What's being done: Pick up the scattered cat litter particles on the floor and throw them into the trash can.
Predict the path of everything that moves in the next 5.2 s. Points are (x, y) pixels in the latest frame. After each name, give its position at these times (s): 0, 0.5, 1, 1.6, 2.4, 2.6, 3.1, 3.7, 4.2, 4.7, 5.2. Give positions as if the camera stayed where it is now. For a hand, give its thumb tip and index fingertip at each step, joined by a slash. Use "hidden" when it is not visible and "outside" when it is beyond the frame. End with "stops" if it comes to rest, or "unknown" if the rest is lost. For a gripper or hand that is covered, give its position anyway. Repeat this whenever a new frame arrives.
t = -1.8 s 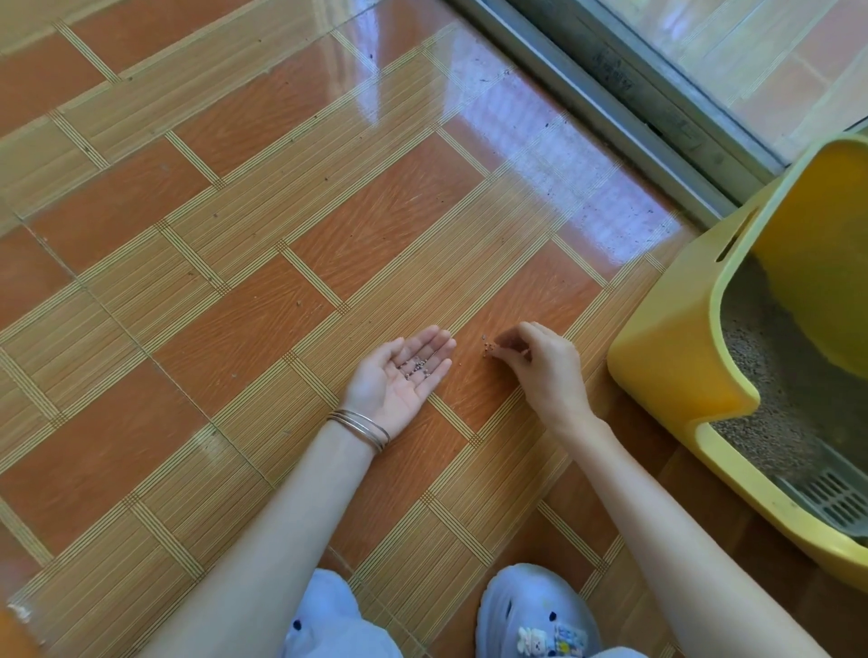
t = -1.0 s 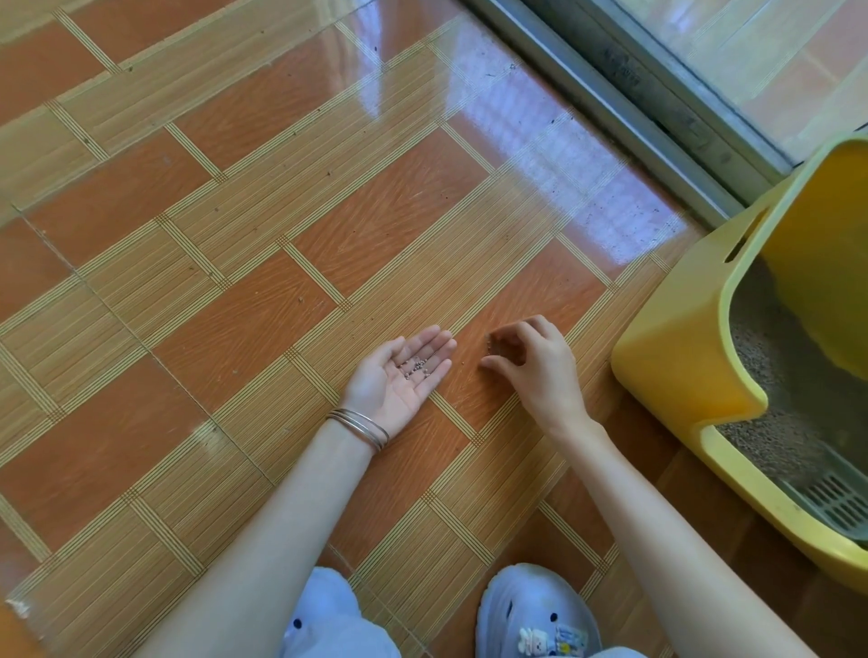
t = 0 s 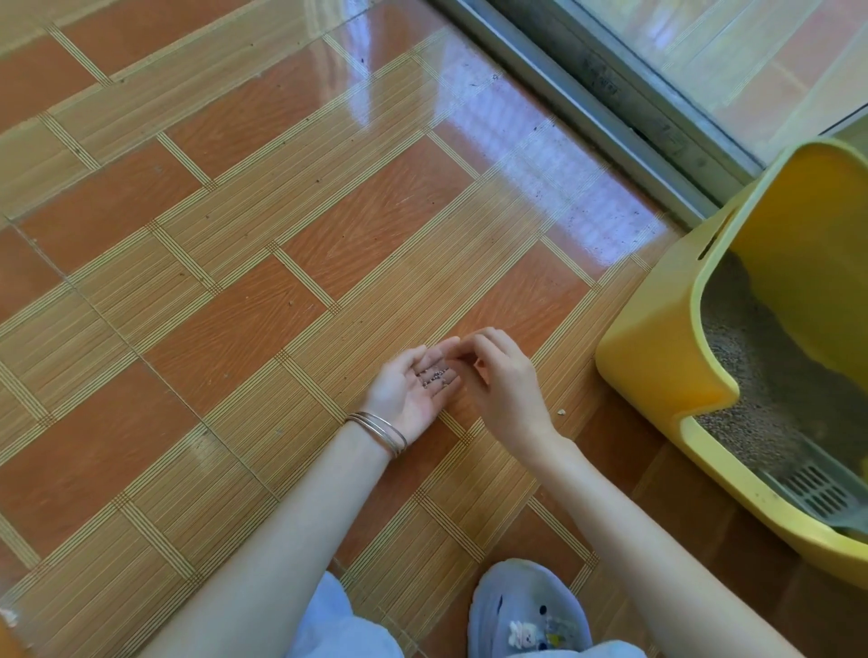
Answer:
handful of gray cat litter particles: (434, 376) (411, 370) (410, 369) (408, 369) (425, 371) (410, 371) (409, 372) (409, 371) (417, 371) (426, 371) (409, 370)
left hand: (429, 348)/(462, 345) (408, 343)/(439, 336) (408, 342)/(439, 336) (405, 343)/(437, 338) (424, 347)/(456, 342) (406, 345)/(438, 337) (407, 345)/(438, 339) (407, 346)/(437, 340) (412, 346)/(443, 341) (422, 346)/(455, 340) (405, 345)/(436, 337)
right hand: (457, 356)/(456, 355) (497, 360)/(504, 345) (485, 348)/(494, 340) (478, 341)/(485, 344) (496, 352)/(496, 337) (499, 357)/(499, 340) (495, 352)/(497, 329) (470, 346)/(477, 338) (478, 335)/(487, 342) (502, 353)/(506, 341) (477, 344)/(486, 341)

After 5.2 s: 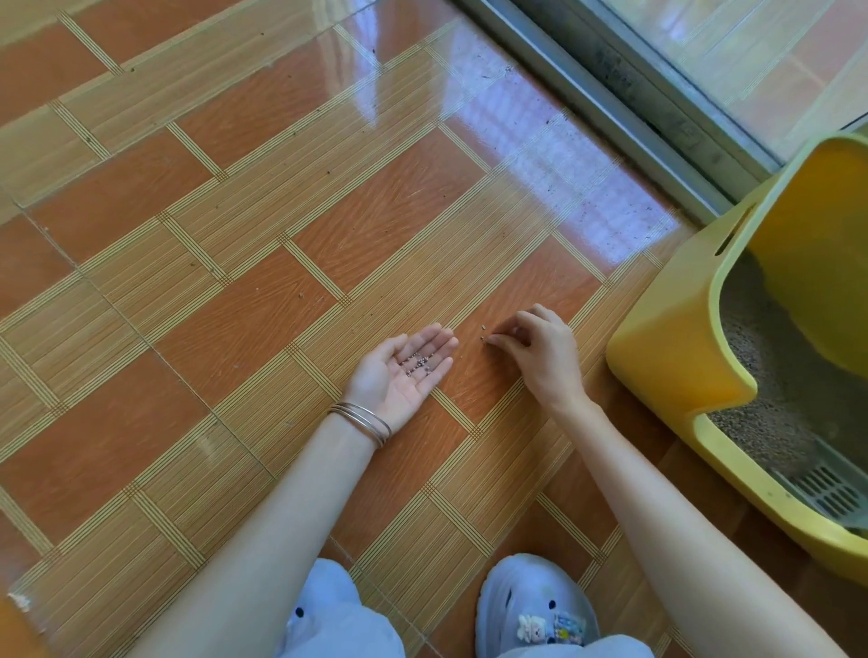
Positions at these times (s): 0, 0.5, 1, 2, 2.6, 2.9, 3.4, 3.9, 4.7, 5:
handful of gray cat litter particles: (419, 364) (418, 365) (418, 365) (439, 367) (421, 367) (424, 367) (423, 368) (450, 370) (413, 359) (414, 361)
left hand: (415, 338)/(446, 331) (417, 338)/(448, 332) (417, 339)/(448, 332) (436, 343)/(469, 338) (418, 340)/(449, 334) (419, 342)/(452, 337) (419, 342)/(451, 337) (443, 345)/(475, 341) (411, 337)/(440, 328) (410, 336)/(440, 329)
right hand: (487, 339)/(497, 336) (486, 337)/(499, 332) (481, 341)/(488, 335) (485, 342)/(484, 334) (486, 332)/(496, 327) (485, 328)/(488, 319) (481, 334)/(486, 333) (471, 353)/(470, 345) (477, 333)/(482, 318) (475, 333)/(481, 329)

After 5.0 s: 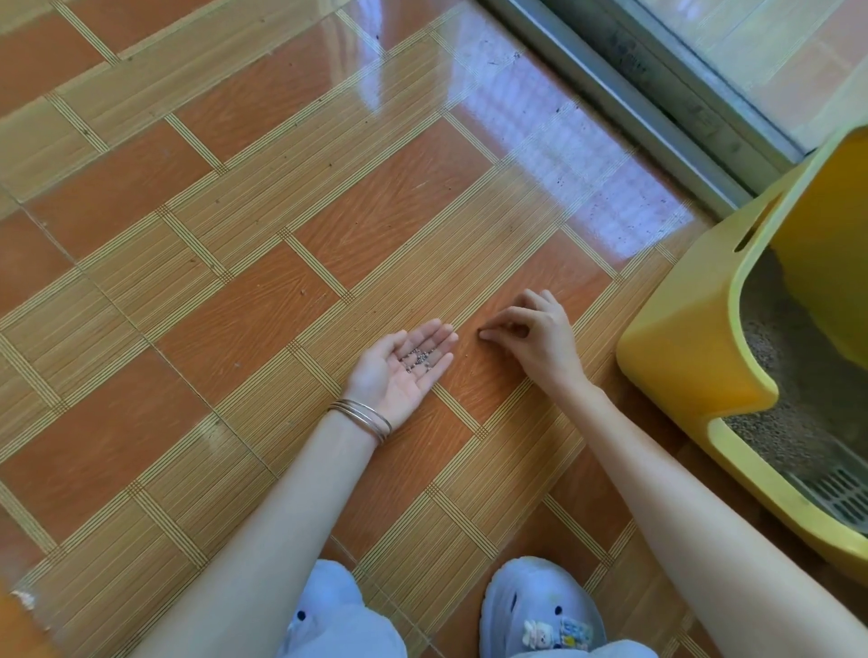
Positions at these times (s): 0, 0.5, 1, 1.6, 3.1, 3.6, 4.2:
handful of gray cat litter particles: (418, 360) (449, 367) (418, 360) (415, 360) hidden hidden hidden
left hand: (414, 334)/(445, 327) (443, 344)/(476, 341) (415, 338)/(445, 329) (412, 337)/(443, 329) unknown
right hand: (481, 330)/(487, 327) (472, 346)/(475, 341) (486, 334)/(492, 326) (472, 332)/(481, 336) unknown

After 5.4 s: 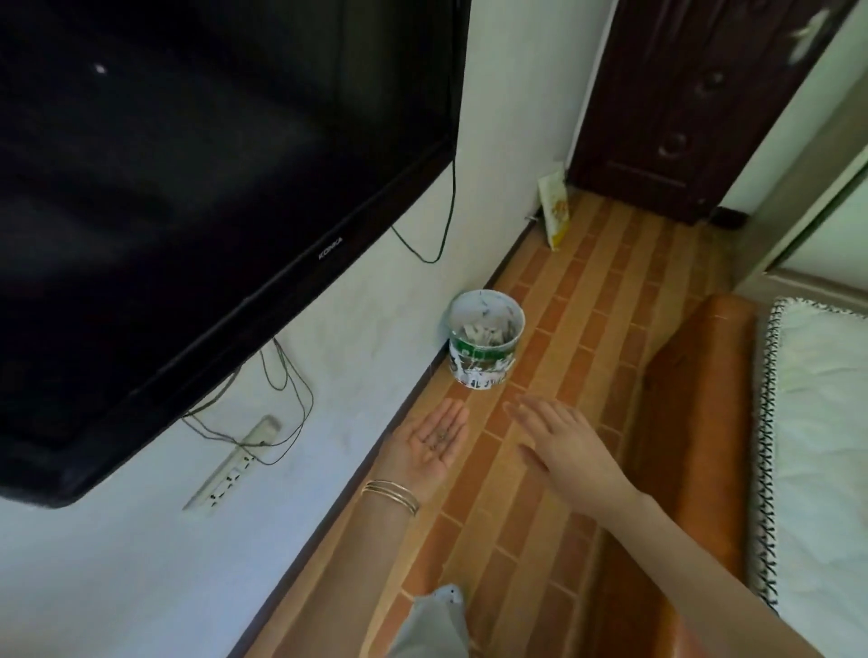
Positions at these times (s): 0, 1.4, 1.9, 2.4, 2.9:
handful of gray cat litter particles: (438, 441) (544, 212) (524, 188) (499, 226) hidden
left hand: (430, 419)/(457, 411) (540, 205)/(548, 196) (518, 184)/(530, 175) (490, 218)/(499, 223) (488, 225)/(477, 240)
right hand: (521, 451)/(513, 411) (606, 206)/(595, 190) (574, 176)/(563, 166) (542, 188)/(528, 184) (535, 200)/(521, 196)

